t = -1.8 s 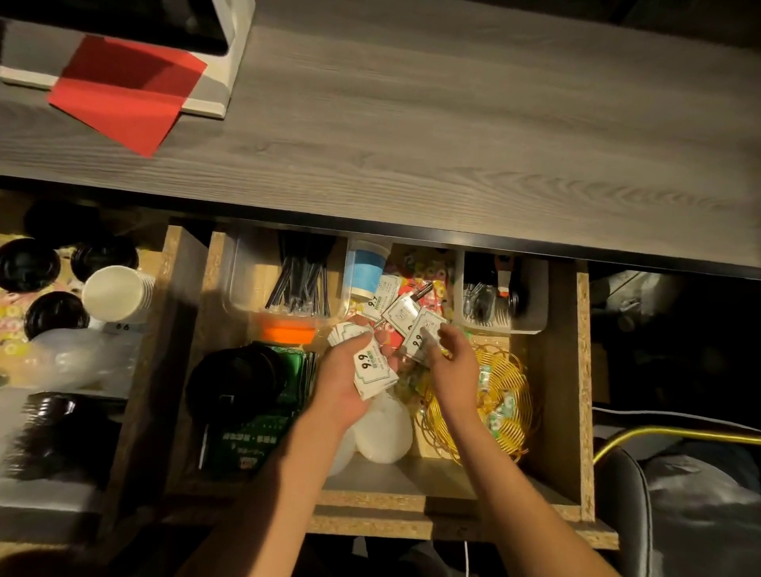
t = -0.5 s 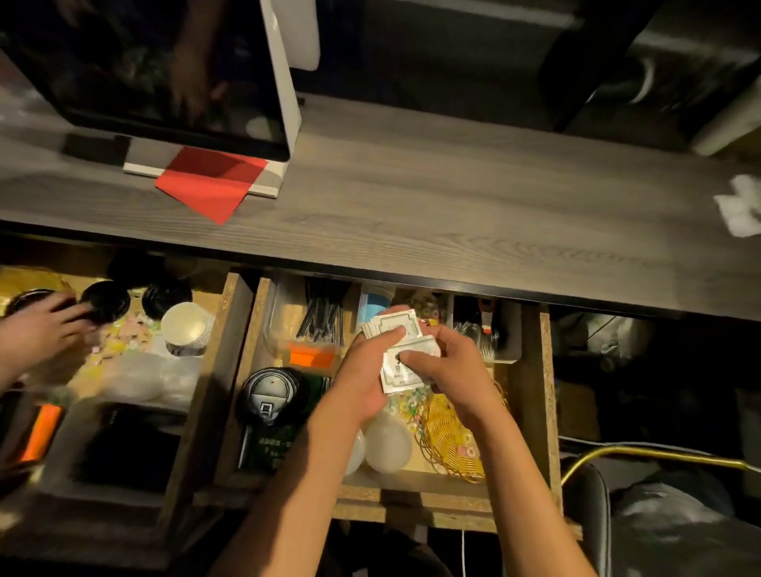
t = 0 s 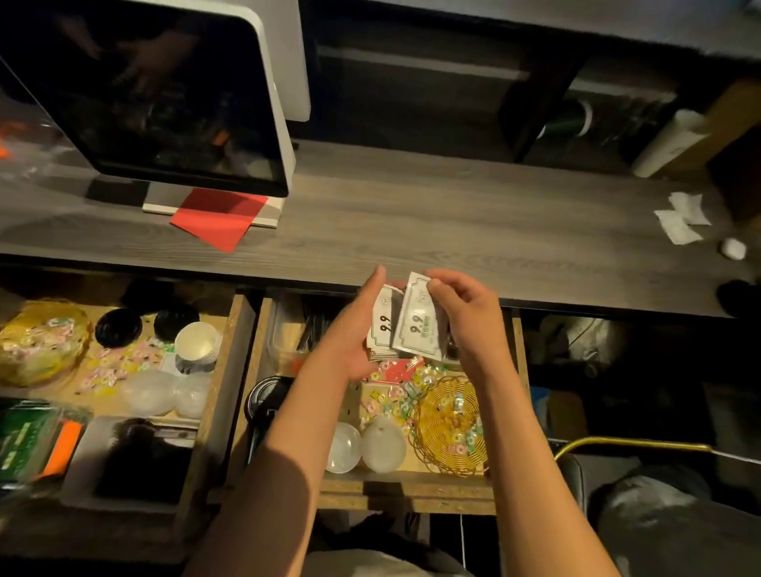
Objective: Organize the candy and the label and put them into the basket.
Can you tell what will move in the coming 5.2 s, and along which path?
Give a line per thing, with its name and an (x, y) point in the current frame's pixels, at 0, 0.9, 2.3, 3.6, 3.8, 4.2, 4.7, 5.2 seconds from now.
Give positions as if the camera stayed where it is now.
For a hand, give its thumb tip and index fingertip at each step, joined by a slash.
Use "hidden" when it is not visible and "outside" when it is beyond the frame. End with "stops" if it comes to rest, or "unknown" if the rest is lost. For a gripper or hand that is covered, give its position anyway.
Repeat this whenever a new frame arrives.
stack of white 9.9 labels: (384, 324) (405, 318) (334, 354) (439, 387) (418, 373) (405, 370) stops
left hand: (391, 269)/(423, 295) (414, 300)/(409, 269) (339, 338)/(338, 321) (436, 381)/(430, 363) (417, 375)/(411, 362) (405, 365)/(395, 359) (403, 367)/(392, 360) (402, 368)/(397, 356)
right hand: (431, 283)/(422, 276) (448, 292)/(417, 294) (397, 335)/(398, 333) (450, 389)/(449, 378) (475, 376)/(478, 372) (472, 371)/(473, 371) (459, 382)/(468, 377) (478, 377)/(478, 377)

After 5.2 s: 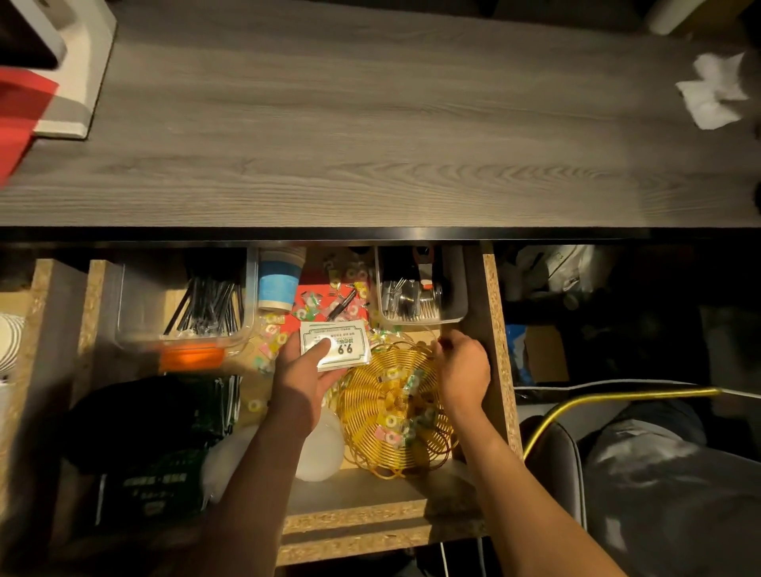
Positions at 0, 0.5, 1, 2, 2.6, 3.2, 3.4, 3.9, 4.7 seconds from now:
stack of white 9.9 labels: (335, 344) (348, 338) (396, 350) (333, 347) (345, 362) (348, 367) (348, 365) (317, 346) (246, 334)
yellow woven basket: (396, 408) (396, 408) (396, 408) (396, 408) (396, 408) (396, 408) (392, 410) (368, 369) (301, 327)
small clear plastic spoon: (438, 345) (423, 276) hidden hidden hidden hidden hidden hidden hidden
left hand: (328, 344)/(321, 326) (340, 335)/(337, 322) (373, 339)/(381, 326) (323, 336)/(324, 333) (339, 351)/(339, 342) (342, 355)/(337, 346) (338, 354)/(340, 346) (312, 347)/(309, 336) (237, 325)/(224, 309)
right hand: (439, 340)/(439, 340) (432, 291)/(428, 284) (409, 357)/(407, 333) (417, 340)/(420, 334) (433, 340)/(431, 342) (439, 358)/(448, 348) (438, 383)/(439, 375) (421, 324)/(411, 323) (387, 361)/(389, 340)

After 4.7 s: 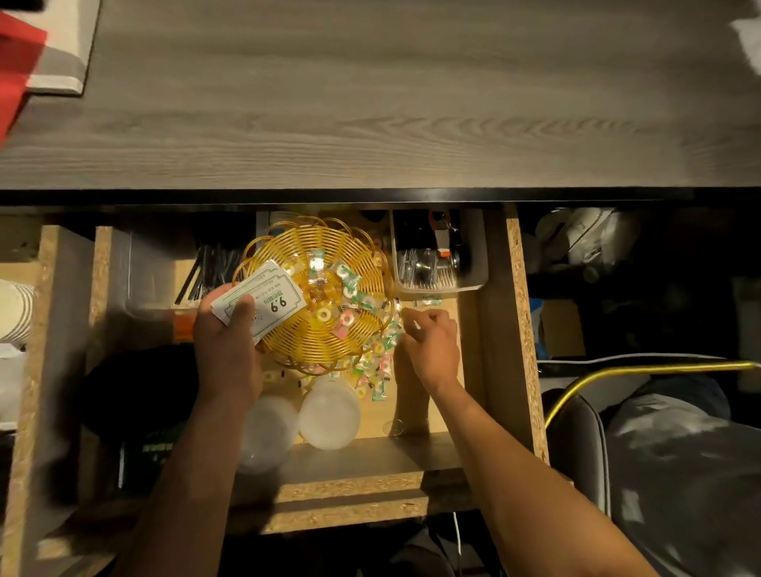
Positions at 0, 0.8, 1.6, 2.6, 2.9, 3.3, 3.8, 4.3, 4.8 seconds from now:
stack of white 9.9 labels: (258, 302) (285, 308) (288, 330) (369, 359) (357, 369) (336, 354) (205, 374) (211, 366) (237, 357)
yellow woven basket: (315, 295) (343, 301) (342, 326) (421, 381) (425, 381) (384, 358) (269, 366) (273, 357) (299, 350)
small clear plastic utensil: (416, 305) (433, 242) hidden hidden hidden hidden hidden hidden hidden
handful of wrapped ring candies: (378, 355) (378, 355) (378, 355) hidden hidden hidden (380, 344) (371, 331) (399, 324)
left hand: (249, 293)/(235, 277) (275, 301)/(269, 288) (279, 325)/(269, 311) (360, 355)/(358, 337) (349, 363)/(353, 354) (325, 346)/(325, 336) (194, 366)/(200, 349) (195, 362)/(195, 336) (221, 354)/(218, 331)
right hand: (403, 332)/(404, 311) (443, 256)/(450, 254) (396, 430)/(395, 428) (474, 358)/(467, 341) (486, 355)/(475, 334) (436, 343)/(429, 322) (371, 353)/(404, 319) (361, 351)/(375, 321) (401, 318)/(399, 324)

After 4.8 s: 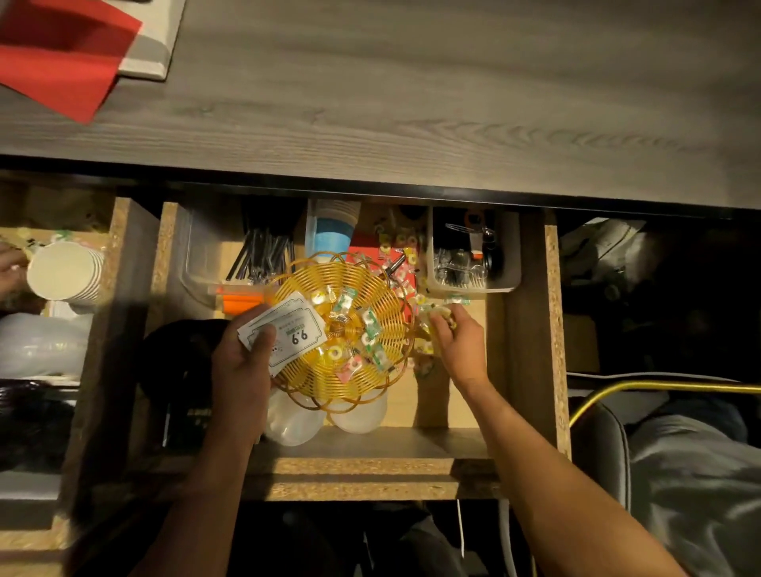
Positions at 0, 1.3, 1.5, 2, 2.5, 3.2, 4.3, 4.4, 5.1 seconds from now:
stack of white 9.9 labels: (283, 333) (247, 341) (247, 338) (247, 338) (276, 338) (294, 334) (280, 341) (280, 342) (316, 332)
yellow woven basket: (340, 332) (309, 330) (305, 326) (306, 325) (333, 332) (354, 330) (338, 335) (337, 335) (370, 333)
handful of wrapped ring candies: (435, 316) (321, 312) (318, 308) (318, 311) (346, 317) (362, 315) (349, 322) (350, 323) (385, 323)
small handful of wrapped ring candies: hidden (420, 304) (421, 305) (408, 323) (452, 296) hidden hidden hidden hidden
left hand: (270, 328)/(268, 307) (234, 338)/(232, 319) (236, 334)/(235, 315) (233, 334)/(230, 317) (262, 333)/(260, 315) (284, 329)/(280, 314) (272, 336)/(267, 319) (272, 336)/(267, 319) (305, 328)/(304, 311)
right hand: (434, 312)/(431, 318) (390, 346)/(418, 306) (369, 354)/(393, 307) (389, 339)/(397, 327) (445, 301)/(441, 300) (476, 307)/(470, 295) (399, 345)/(413, 338) (403, 346)/(408, 339) (409, 309)/(415, 267)

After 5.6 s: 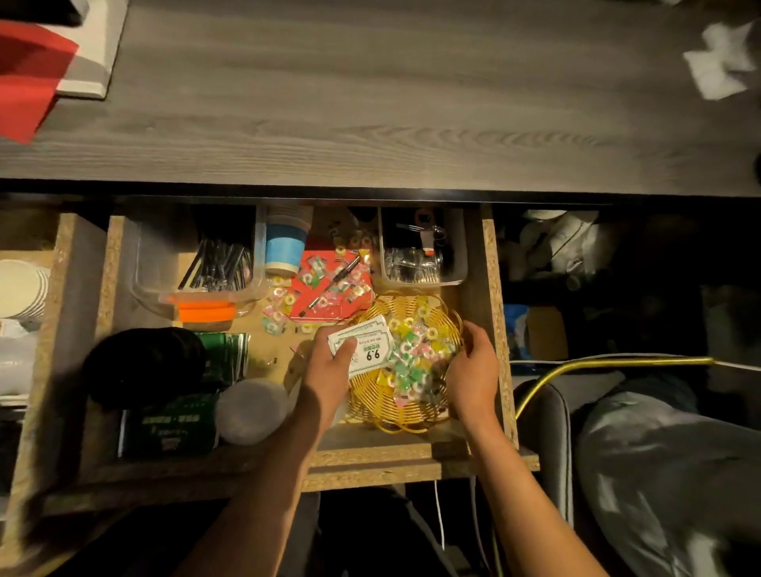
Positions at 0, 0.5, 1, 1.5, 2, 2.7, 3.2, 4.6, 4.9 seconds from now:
stack of white 9.9 labels: (360, 346) (361, 351) (362, 363) (349, 327) (349, 297) (370, 297) (346, 296) (414, 302) (414, 302)
handful of wrapped ring candies: (416, 355) (416, 357) (409, 357) (401, 357) (404, 361) (399, 353) stops
left hand: (355, 335)/(344, 328) (357, 340)/(351, 333) (356, 353)/(357, 349) (342, 315)/(342, 309) (343, 287)/(337, 276) (358, 287)/(360, 276) (328, 293)/(324, 280) (389, 282)/(392, 286) (375, 278)/(385, 281)
right hand: (459, 346)/(462, 319) (457, 355)/(463, 341) (429, 329)/(446, 308) (442, 322)/(450, 304) (445, 327)/(436, 309) (389, 283)/(390, 265) (426, 295)/(430, 283) (443, 293)/(430, 304) (450, 288)/(437, 286)

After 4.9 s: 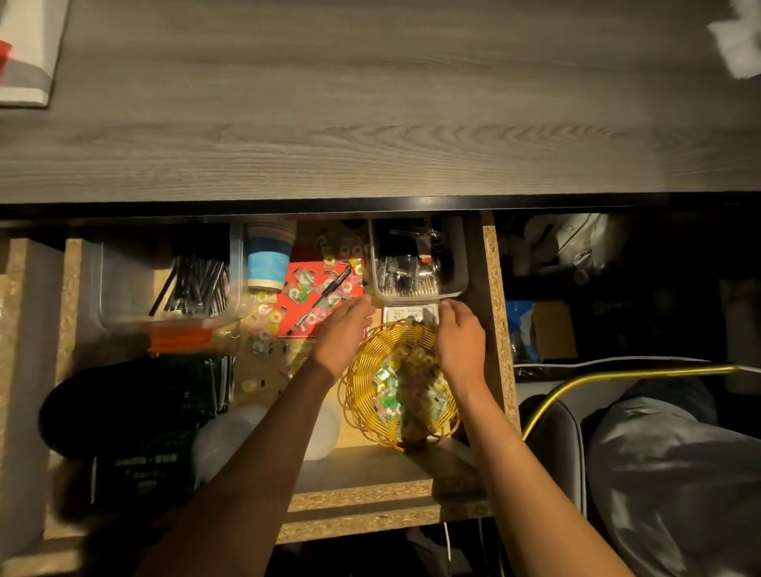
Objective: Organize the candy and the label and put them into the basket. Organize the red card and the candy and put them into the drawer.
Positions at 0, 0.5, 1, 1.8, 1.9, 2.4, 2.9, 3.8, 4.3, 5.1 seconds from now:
small clear plastic fork: hidden hidden hidden (344, 300) (350, 296) (379, 275) hidden hidden hidden hidden
round black cup lid: hidden hidden hidden hidden hidden (347, 219) (347, 219) (343, 226) (310, 284) (97, 457)
left hand: (366, 296)/(378, 296) (263, 313)/(282, 317) (277, 330)/(274, 314) (333, 307)/(347, 308) (341, 305)/(354, 316) (287, 296)/(301, 290) (268, 315)/(283, 323) (285, 256)/(297, 245) (284, 293)/(282, 275) (50, 427)/(101, 398)
right hand: (448, 304)/(435, 301) (327, 316)/(335, 295) (326, 319)/(333, 302) (359, 288)/(355, 276) (356, 293)/(351, 283) (387, 279)/(379, 282) (315, 321)/(310, 308) (343, 248)/(335, 252) (337, 294)/(318, 291) (133, 437)/(107, 407)

